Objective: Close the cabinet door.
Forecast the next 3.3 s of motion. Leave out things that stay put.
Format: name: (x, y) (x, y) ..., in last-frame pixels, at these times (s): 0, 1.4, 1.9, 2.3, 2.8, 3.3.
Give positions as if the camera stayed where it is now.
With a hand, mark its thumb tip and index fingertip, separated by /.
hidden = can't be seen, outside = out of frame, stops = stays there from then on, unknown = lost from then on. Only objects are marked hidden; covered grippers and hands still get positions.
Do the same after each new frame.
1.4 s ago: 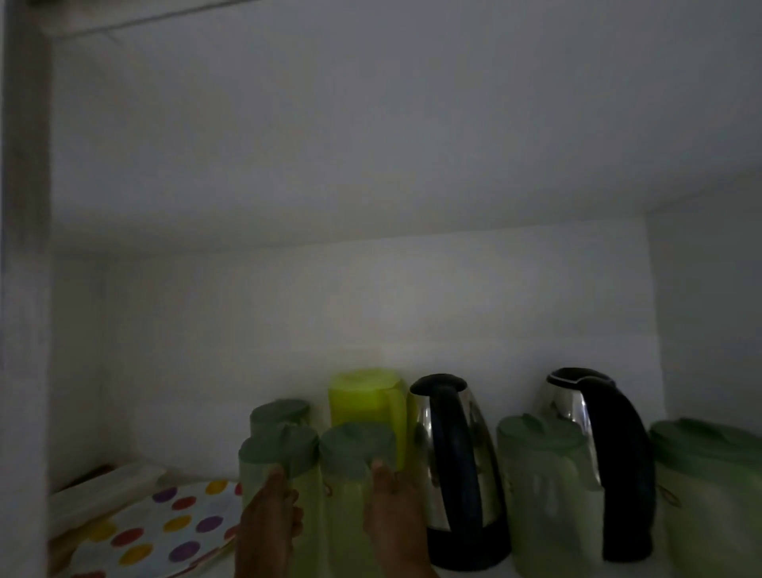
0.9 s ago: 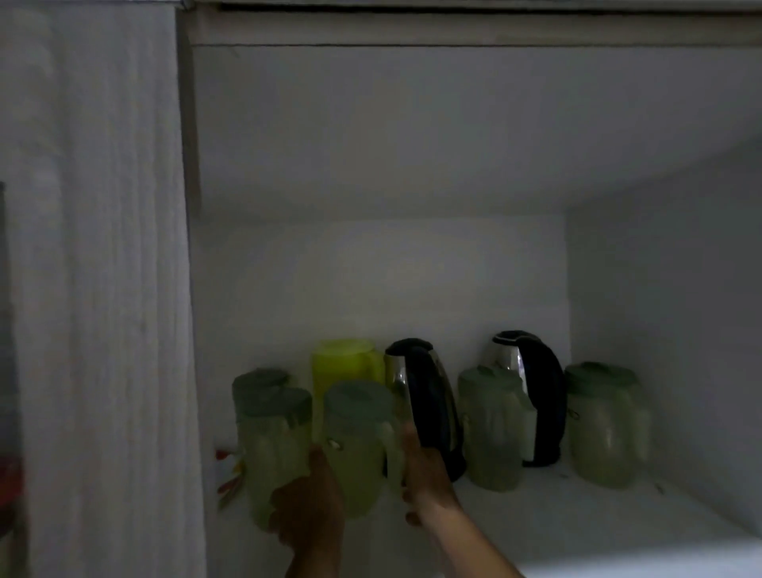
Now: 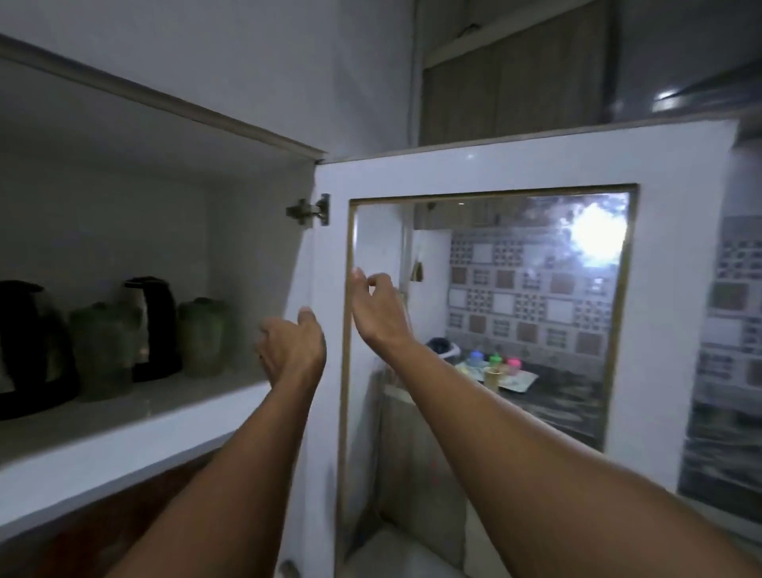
wood-framed glass cabinet door: (494, 369) (574, 395) (579, 527) (273, 480) (109, 334) (77, 332)
left hand: (300, 307)/(274, 326) outside/(666, 381) (684, 523)/(636, 474) outside outside outside
right hand: (354, 263)/(364, 277) (742, 282)/(744, 332) outside/(743, 295) unknown

